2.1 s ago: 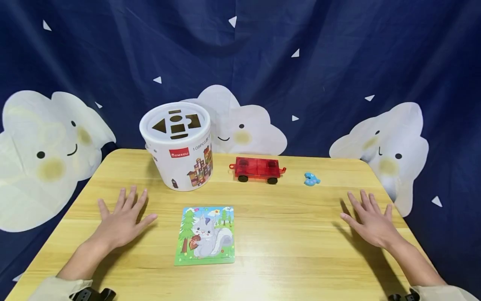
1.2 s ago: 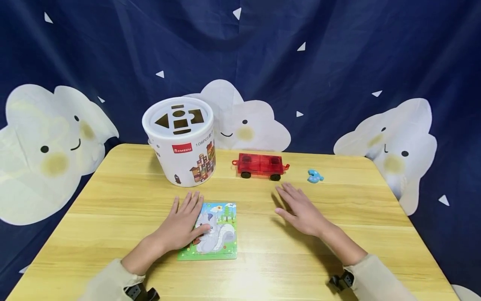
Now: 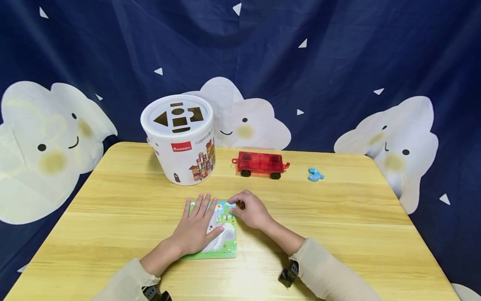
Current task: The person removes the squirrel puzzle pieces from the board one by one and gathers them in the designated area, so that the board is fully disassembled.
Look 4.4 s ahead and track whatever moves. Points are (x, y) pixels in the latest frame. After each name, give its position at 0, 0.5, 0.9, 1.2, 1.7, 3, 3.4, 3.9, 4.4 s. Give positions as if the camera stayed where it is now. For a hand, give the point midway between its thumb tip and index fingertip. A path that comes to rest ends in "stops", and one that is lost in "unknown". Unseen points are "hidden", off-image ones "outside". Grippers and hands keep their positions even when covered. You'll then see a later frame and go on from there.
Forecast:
corner puzzle piece with small trees: (227, 212) (227, 211) (227, 210) (226, 210) (235, 206) (325, 204) stops
right hand: (228, 208) (228, 209) (228, 206) (228, 205) (240, 199) (327, 199) (328, 200) (312, 191) (251, 198)

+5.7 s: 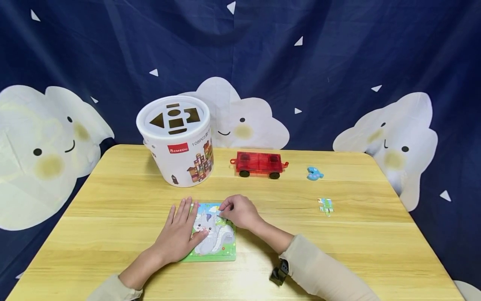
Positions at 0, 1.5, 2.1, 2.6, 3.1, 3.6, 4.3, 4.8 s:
blue sky and squirrel ears puzzle piece: (210, 213) (273, 194) (305, 199) (307, 201) stops
right hand: (219, 215) (284, 195) (315, 199) (317, 203) (312, 199) (277, 194) (217, 211) (205, 218)

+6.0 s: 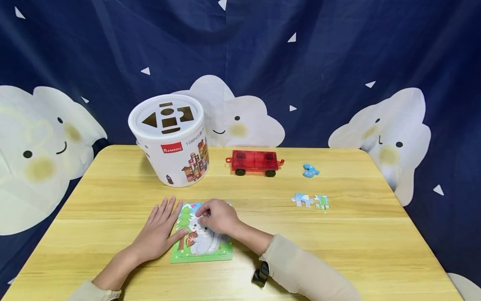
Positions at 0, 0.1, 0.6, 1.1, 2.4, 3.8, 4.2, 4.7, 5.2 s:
corner puzzle piece with green treetop: (188, 213) (188, 213) (188, 213) (188, 213) (189, 213) (206, 206) (237, 198) (271, 194) (282, 197)
right hand: (196, 220) (196, 221) (193, 220) (191, 221) (192, 223) (210, 209) (241, 202) (276, 197) (287, 200)

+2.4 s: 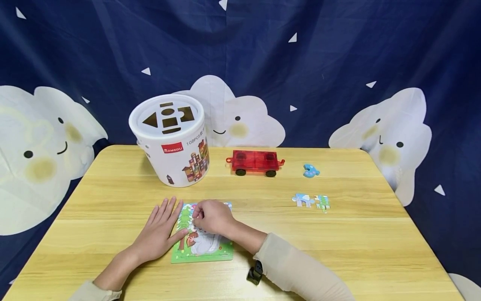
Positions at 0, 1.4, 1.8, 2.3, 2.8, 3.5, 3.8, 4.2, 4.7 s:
corner puzzle piece with green treetop: (189, 213) (206, 206) (237, 198) (272, 194) (282, 197) stops
left hand: (182, 217) (182, 217) (182, 217) (182, 217) (183, 216) (182, 217) (180, 215) (192, 215) (208, 223)
right hand: (193, 223) (211, 210) (242, 202) (277, 197) (288, 200) (281, 200) (269, 202) (246, 206) (222, 214)

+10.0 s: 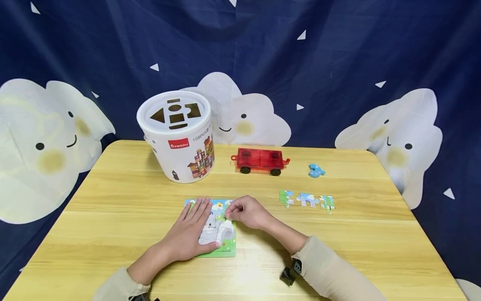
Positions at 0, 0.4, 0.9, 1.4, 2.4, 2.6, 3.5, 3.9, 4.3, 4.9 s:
squirrel tail puzzle piece: (225, 227) (225, 226) (225, 221) (238, 216) (330, 224) stops
right hand: (225, 218) (225, 219) (225, 213) (238, 208) (332, 217) (336, 217) (339, 216) (330, 212) (307, 206) (256, 207)

